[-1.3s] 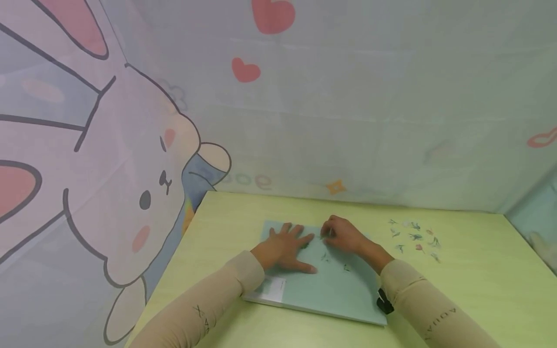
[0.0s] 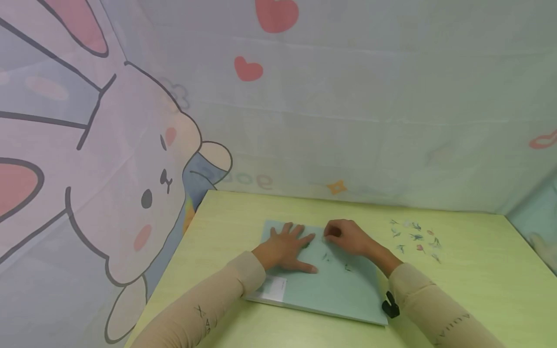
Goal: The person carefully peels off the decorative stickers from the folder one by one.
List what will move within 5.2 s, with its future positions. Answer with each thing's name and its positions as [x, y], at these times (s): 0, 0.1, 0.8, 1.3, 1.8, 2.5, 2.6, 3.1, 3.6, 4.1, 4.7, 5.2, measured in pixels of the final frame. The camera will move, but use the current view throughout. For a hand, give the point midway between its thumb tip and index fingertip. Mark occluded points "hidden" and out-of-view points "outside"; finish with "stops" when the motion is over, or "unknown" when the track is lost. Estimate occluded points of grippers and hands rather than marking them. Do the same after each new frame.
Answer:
small pale green sticker: [326, 237] [327, 238] [339, 237] [362, 234] [382, 233] [409, 237] [411, 241] [412, 253] stops
right hand: [320, 233] [322, 233] [336, 231] [356, 230] [376, 228] [400, 233] [402, 236] [405, 248] [404, 246] [403, 241] [387, 235] [371, 228]

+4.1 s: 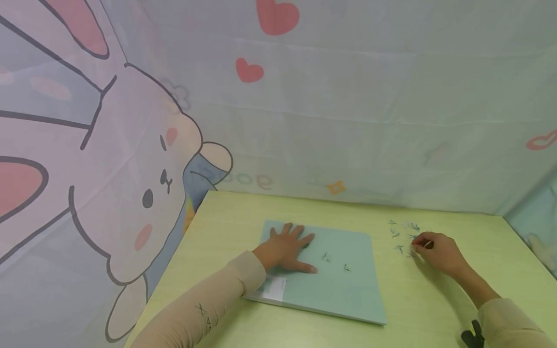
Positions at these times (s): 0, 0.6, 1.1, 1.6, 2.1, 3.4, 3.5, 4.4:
left hand: [311, 246] [310, 246] [303, 243] [297, 245] unknown
right hand: [401, 241] [386, 236] [370, 229] [348, 224] [323, 226] [304, 238] stops

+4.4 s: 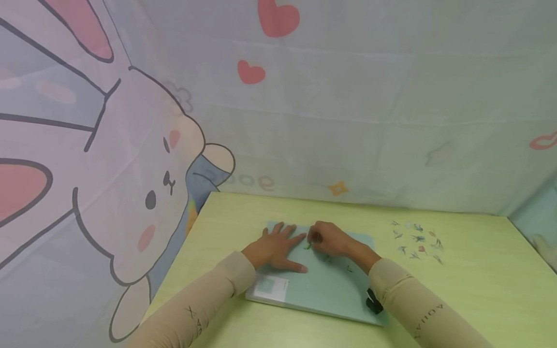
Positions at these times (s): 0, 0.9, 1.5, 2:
dark green bird sticker: [308, 246] [308, 245] [313, 245] [334, 240]
right hand: [307, 239] [307, 236] [312, 234] [328, 232]

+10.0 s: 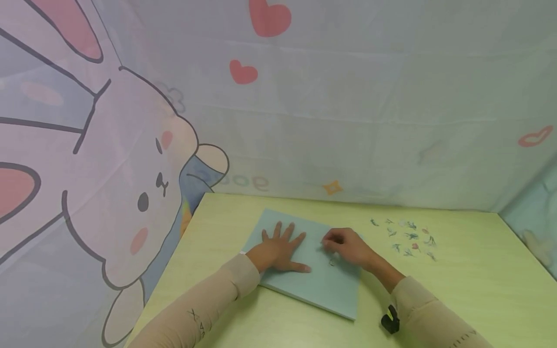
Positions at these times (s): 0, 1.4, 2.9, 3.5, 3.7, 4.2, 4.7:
light green bird sticker: [323, 247] [376, 229] [371, 232] stops
right hand: [318, 239] [369, 222] [363, 232] [366, 227] [366, 225] [347, 236] [331, 249]

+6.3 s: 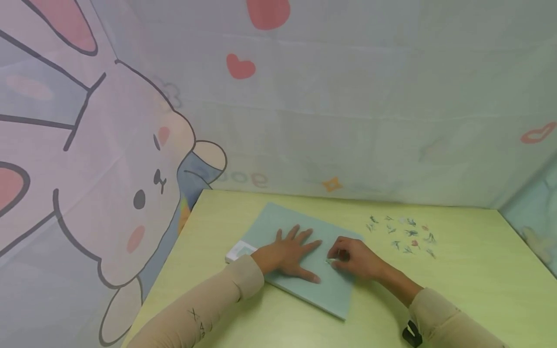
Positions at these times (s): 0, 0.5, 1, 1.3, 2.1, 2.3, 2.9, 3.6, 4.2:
small green and yellow sticker: [329, 260] [329, 261] [329, 261] [331, 261] [342, 253] [346, 249] [363, 237] [379, 235] [381, 238]
right hand: [325, 256] [325, 256] [326, 254] [327, 255] [337, 247] [339, 243] [357, 228] [372, 228] [373, 232]

